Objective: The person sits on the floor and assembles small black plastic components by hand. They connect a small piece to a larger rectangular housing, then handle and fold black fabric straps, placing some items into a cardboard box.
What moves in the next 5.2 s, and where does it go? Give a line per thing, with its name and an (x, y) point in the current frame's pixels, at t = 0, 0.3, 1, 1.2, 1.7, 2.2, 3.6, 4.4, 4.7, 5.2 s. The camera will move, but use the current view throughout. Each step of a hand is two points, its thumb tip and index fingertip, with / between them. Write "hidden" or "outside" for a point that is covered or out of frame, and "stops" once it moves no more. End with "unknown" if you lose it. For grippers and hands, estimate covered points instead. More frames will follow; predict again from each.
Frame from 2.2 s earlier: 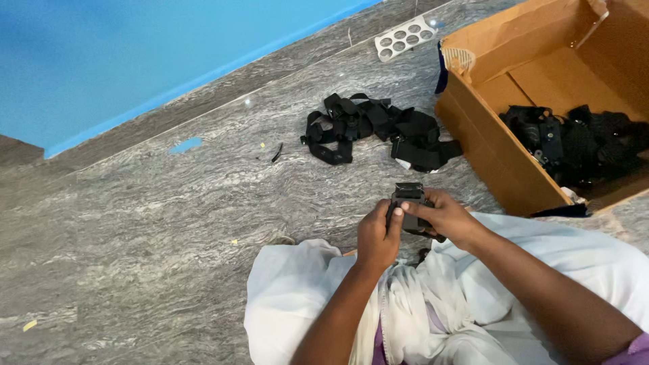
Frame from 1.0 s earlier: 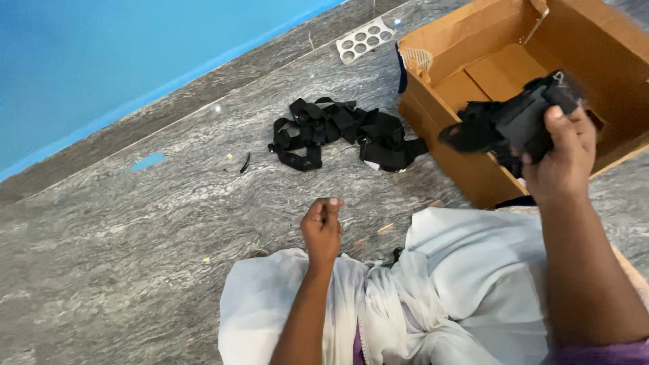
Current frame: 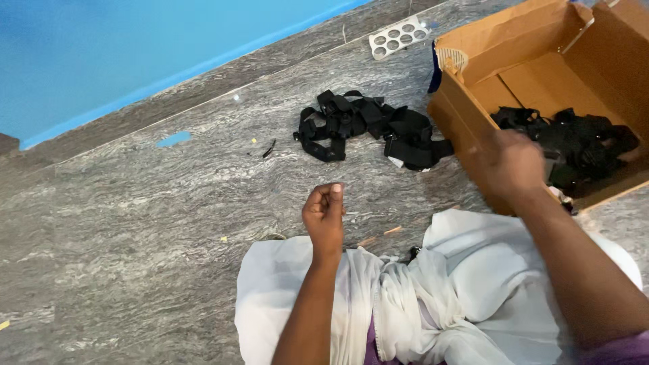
black fabric strap bundle: (415, 143) (415, 143) (421, 166) (442, 167) stops
white square charger: (396, 162) (396, 162) (396, 162) (396, 162) (389, 165) (385, 181) stops
left hand: (338, 188)/(343, 191) (344, 191)/(348, 193) (350, 193)/(354, 194) (349, 192)/(354, 195) (352, 194)/(356, 198) (356, 194)/(358, 196) (401, 212)/(396, 196) stops
right hand: (476, 151)/(491, 141) (418, 188)/(416, 146) (417, 203)/(416, 200) (436, 191)/(442, 189) (392, 173)/(395, 160) (405, 162)/(400, 145) (410, 205)/(405, 202) (408, 211)/(408, 196) (408, 201)/(402, 199) (410, 210)/(406, 200)

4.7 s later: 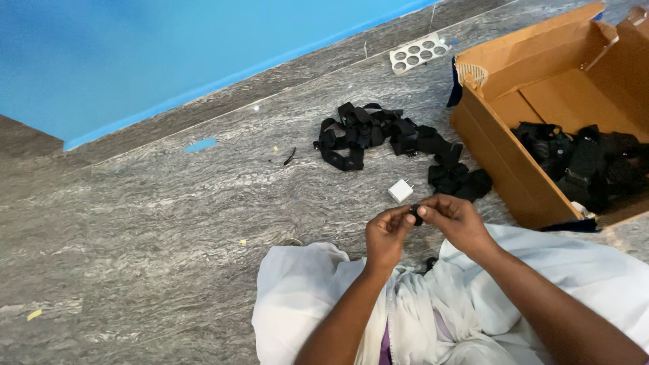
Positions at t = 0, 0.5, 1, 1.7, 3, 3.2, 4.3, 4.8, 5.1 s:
left hand: (411, 217)/(411, 208) (411, 218)/(411, 209) (409, 215)/(409, 208) (411, 217)/(405, 202) (399, 210)/(392, 197) (407, 215)/(401, 200) (417, 223)/(412, 203) stops

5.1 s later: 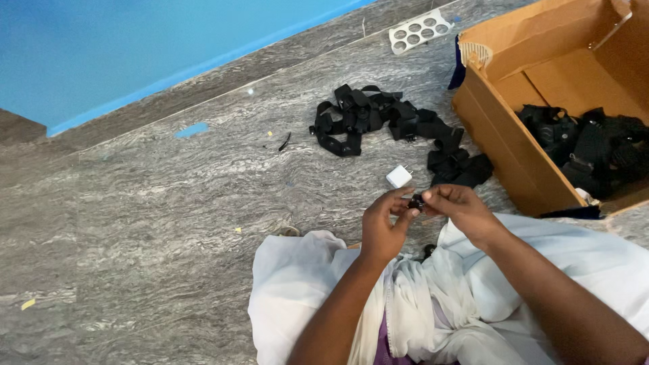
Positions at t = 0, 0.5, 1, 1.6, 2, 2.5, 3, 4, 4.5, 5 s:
right hand: (427, 195)/(420, 202) (423, 211)/(422, 197) (423, 203)/(421, 206) (423, 201)/(419, 206) (423, 209)/(421, 199) (427, 199)/(419, 202) (420, 203)/(422, 193) (425, 205)/(420, 195) (423, 206)/(420, 197) (422, 198)/(414, 204)

